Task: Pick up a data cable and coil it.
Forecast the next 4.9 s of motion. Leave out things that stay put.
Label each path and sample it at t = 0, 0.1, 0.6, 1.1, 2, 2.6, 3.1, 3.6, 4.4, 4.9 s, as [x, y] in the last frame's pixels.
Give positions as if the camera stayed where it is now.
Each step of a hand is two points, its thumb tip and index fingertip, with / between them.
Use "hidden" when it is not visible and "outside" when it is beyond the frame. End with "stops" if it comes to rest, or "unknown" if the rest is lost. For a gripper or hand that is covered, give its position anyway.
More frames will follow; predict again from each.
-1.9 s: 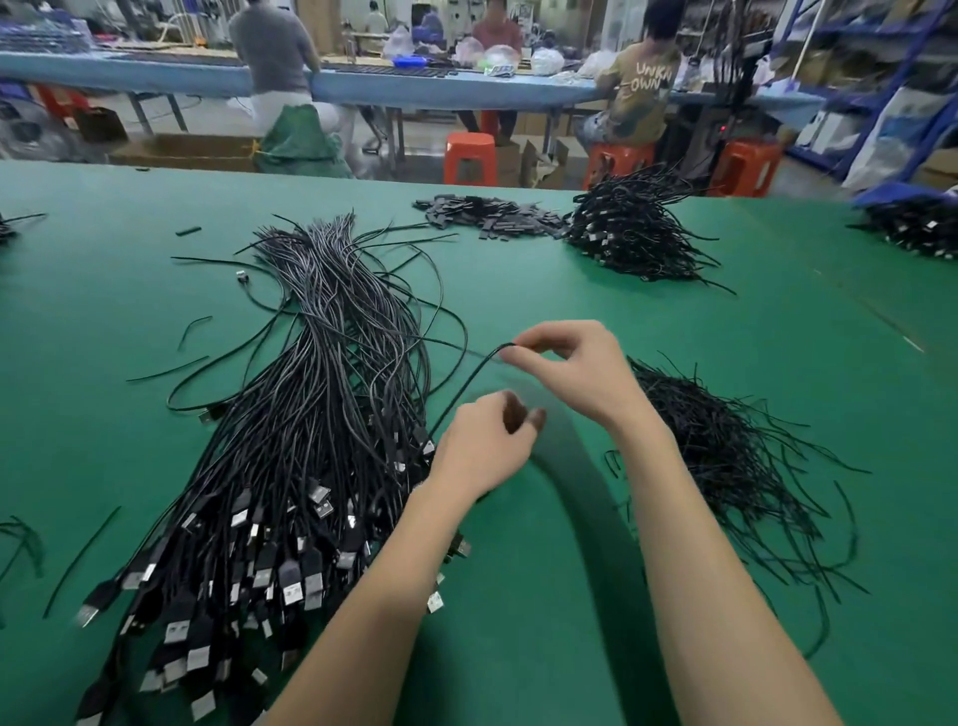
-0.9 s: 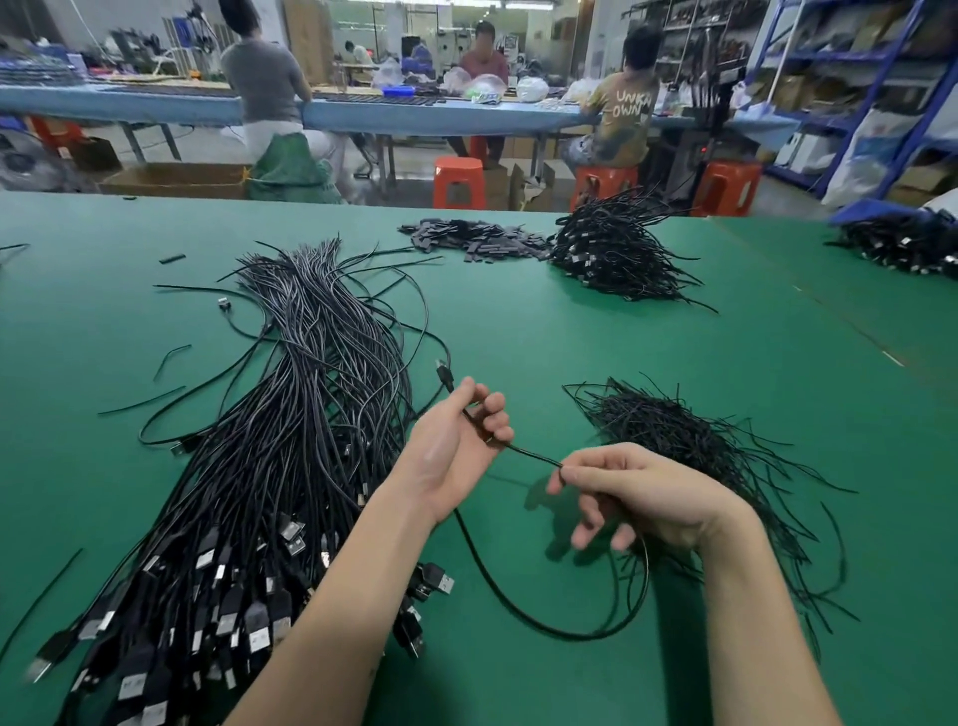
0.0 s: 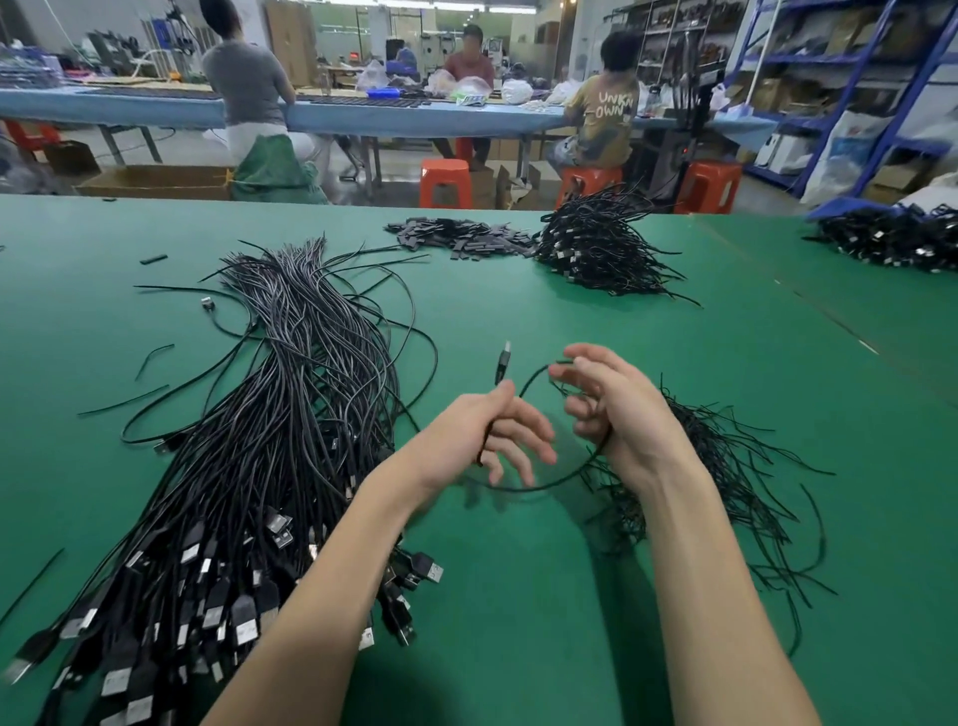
black USB data cable: [536, 486] [525, 470] [448, 418] [447, 389] [442, 397] [477, 393] [430, 388] [453, 388] [450, 383] [478, 396]
left hand: [515, 378]/[547, 434] [502, 378]/[551, 407] [426, 338]/[478, 356] [426, 337]/[484, 347] [429, 344]/[444, 353] [485, 374]/[490, 420] [411, 333]/[435, 345] [444, 345]/[494, 350] [431, 345]/[478, 345] [464, 351]/[463, 384]
right hand: [570, 363]/[559, 354] [557, 354]/[545, 347] [507, 430]/[521, 425] [473, 416]/[472, 414] [468, 452]/[480, 451] [507, 386]/[505, 364] [534, 482]/[516, 484] [487, 443]/[479, 429] [487, 440]/[478, 450] [500, 382]/[490, 371]

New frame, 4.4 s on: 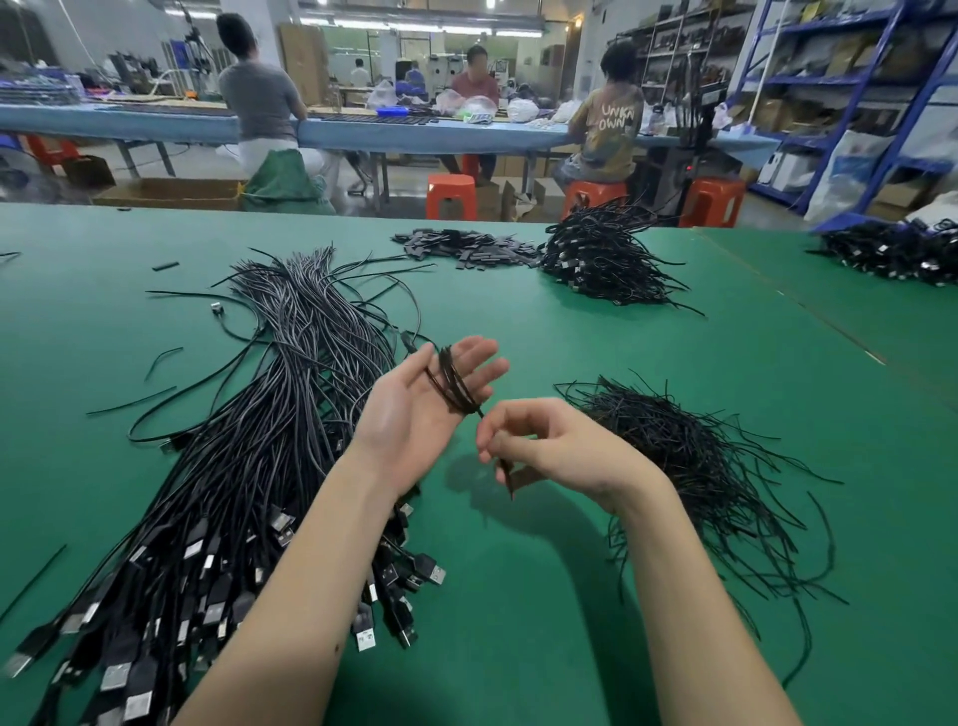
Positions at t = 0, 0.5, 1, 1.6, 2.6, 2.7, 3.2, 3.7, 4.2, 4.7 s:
black USB data cable: [455, 385] [483, 397] [488, 386] [511, 392] [485, 396] [490, 397] [491, 388] stops
black twist tie: hidden hidden hidden hidden hidden [582, 403] [492, 390] [489, 399] stops
left hand: [437, 347]/[484, 347] [470, 352]/[468, 384] [485, 385]/[490, 393] [498, 403]/[504, 401] [475, 402]/[475, 398] [478, 402]/[477, 399] [478, 389]/[481, 393] [480, 383]/[481, 398] [476, 381]/[476, 399] [475, 388]/[470, 405]
right hand: [492, 441]/[483, 452] [505, 384]/[495, 374] [500, 384]/[494, 376] [497, 370]/[497, 377] [598, 418]/[585, 415] [589, 404]/[579, 403] [501, 395]/[499, 392] [500, 413]/[500, 411] [496, 408]/[496, 404] [492, 404]/[487, 404]

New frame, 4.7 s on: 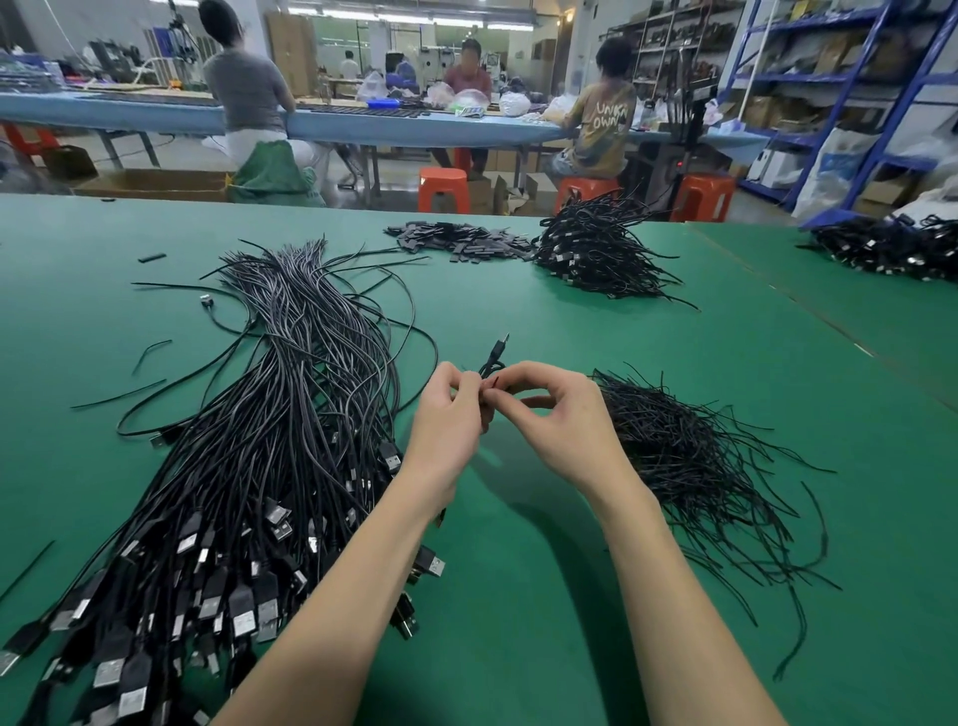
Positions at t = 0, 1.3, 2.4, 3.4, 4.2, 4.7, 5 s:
black twist tie: [484, 388] [509, 377] [487, 381] [494, 364] [512, 372] [484, 368] [488, 365]
left hand: [473, 379]/[468, 396] [500, 372]/[492, 385] [489, 387]/[486, 389] [493, 374]/[488, 373] [507, 375]/[507, 353] [481, 361]/[481, 360] [484, 362]/[486, 366]
right hand: [490, 395]/[486, 394] [523, 393]/[521, 390] [485, 374]/[498, 379] [498, 360]/[502, 368] [512, 378]/[513, 388] [490, 382]/[485, 359] [495, 365]/[495, 362]

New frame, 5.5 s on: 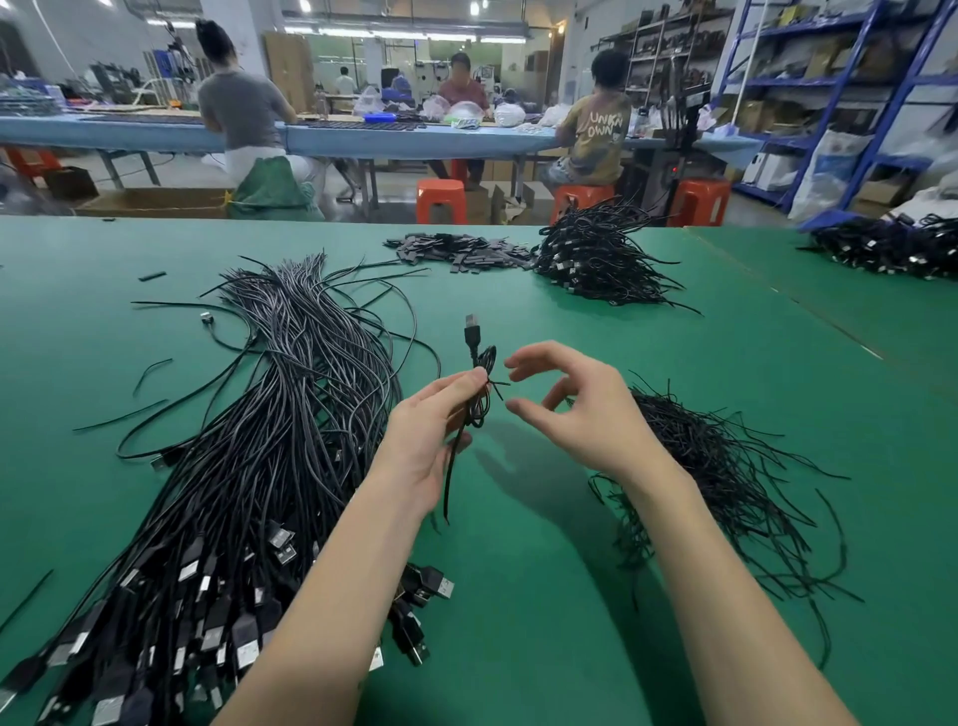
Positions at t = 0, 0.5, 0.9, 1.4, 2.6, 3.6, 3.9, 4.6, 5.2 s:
black USB data cable: [479, 388] [482, 388] [473, 387] [477, 389] [476, 396] [475, 400] [485, 407] [487, 345] [493, 339]
left hand: [486, 374]/[490, 379] [489, 377]/[487, 377] [480, 373]/[480, 375] [488, 376]/[489, 389] [489, 382]/[490, 396] [481, 383]/[474, 397] [488, 390]/[483, 405] [485, 338]/[475, 349] [501, 350]/[470, 351]
right hand: [511, 400]/[509, 370] [497, 379]/[496, 388] [494, 388]/[492, 381] [508, 372]/[508, 385] [495, 387]/[501, 391] [486, 400]/[491, 399] [494, 390]/[506, 408] [491, 407]/[484, 403] [501, 425]/[497, 426]

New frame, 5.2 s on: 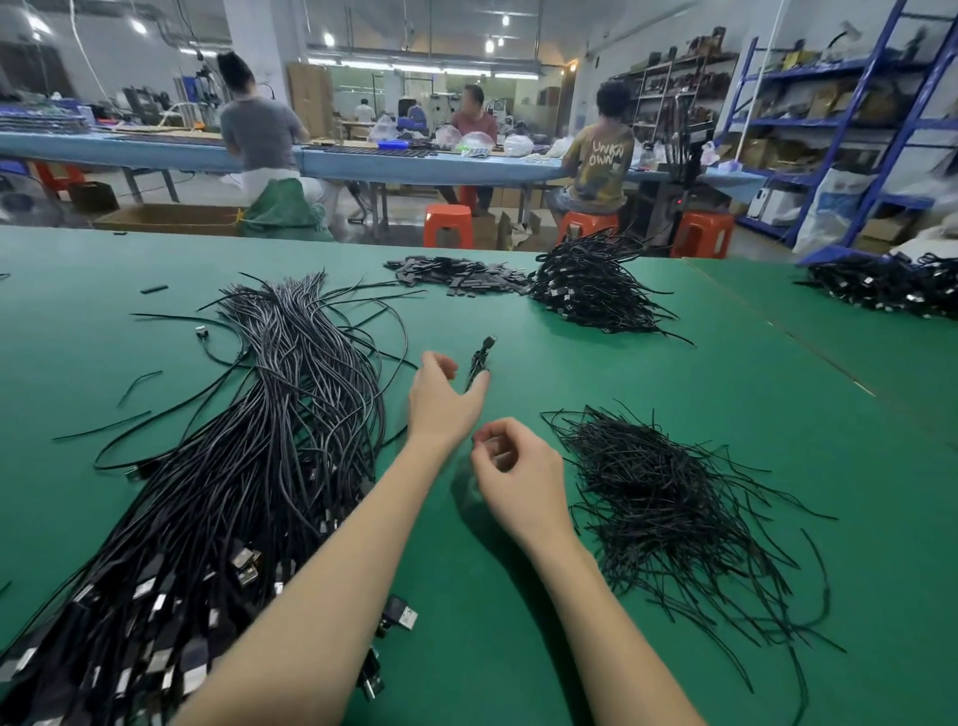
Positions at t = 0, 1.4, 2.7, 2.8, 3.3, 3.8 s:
black USB data cable: hidden [386, 465] [482, 475] [490, 463] [456, 430] [437, 414]
left hand: [486, 372]/[456, 372] [397, 407]/[399, 444] [429, 350]/[419, 377] [470, 379]/[480, 419] [441, 368]/[497, 375] [415, 367]/[455, 353]
right hand: [480, 448]/[476, 448] [417, 468]/[395, 460] [515, 499]/[512, 501] [524, 445]/[522, 435] [484, 512]/[473, 511] [483, 468]/[450, 485]

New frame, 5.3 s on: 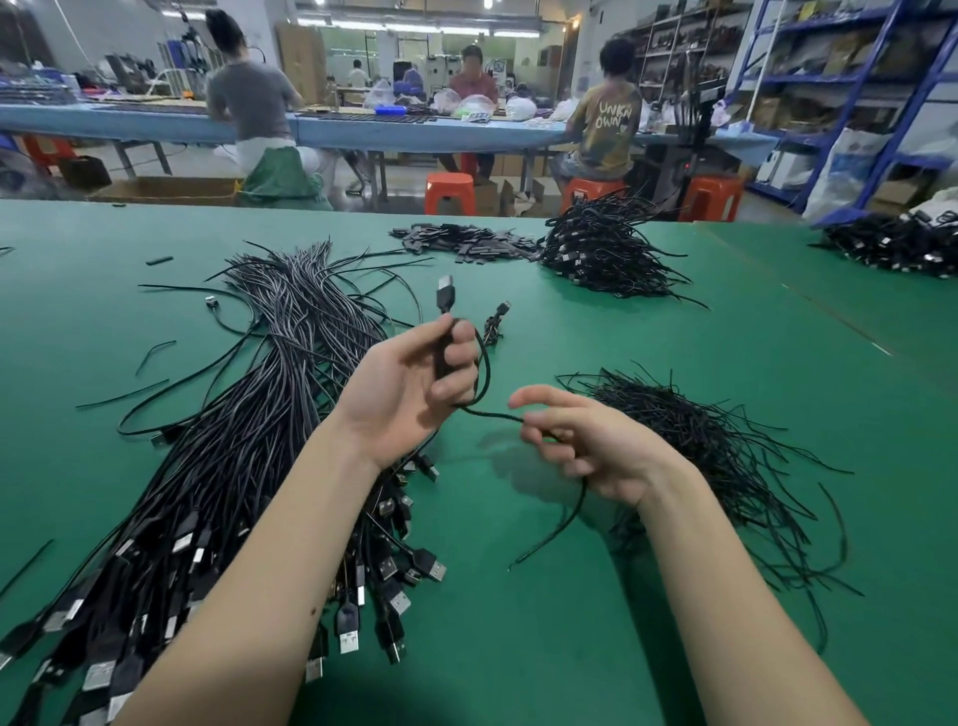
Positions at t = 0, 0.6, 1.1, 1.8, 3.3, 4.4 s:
black USB data cable: [473, 389] [486, 377] [497, 373] [494, 374] [527, 378] [490, 388]
left hand: [460, 322]/[468, 339] [481, 346]/[511, 371] [503, 346]/[530, 366] [482, 344]/[495, 365] [523, 377]/[526, 393] [483, 387]/[482, 388]
right hand: [522, 422]/[510, 409] [521, 380]/[500, 372] [519, 387]/[520, 367] [527, 349]/[513, 347] [526, 353]/[518, 361] [550, 419]/[566, 398]

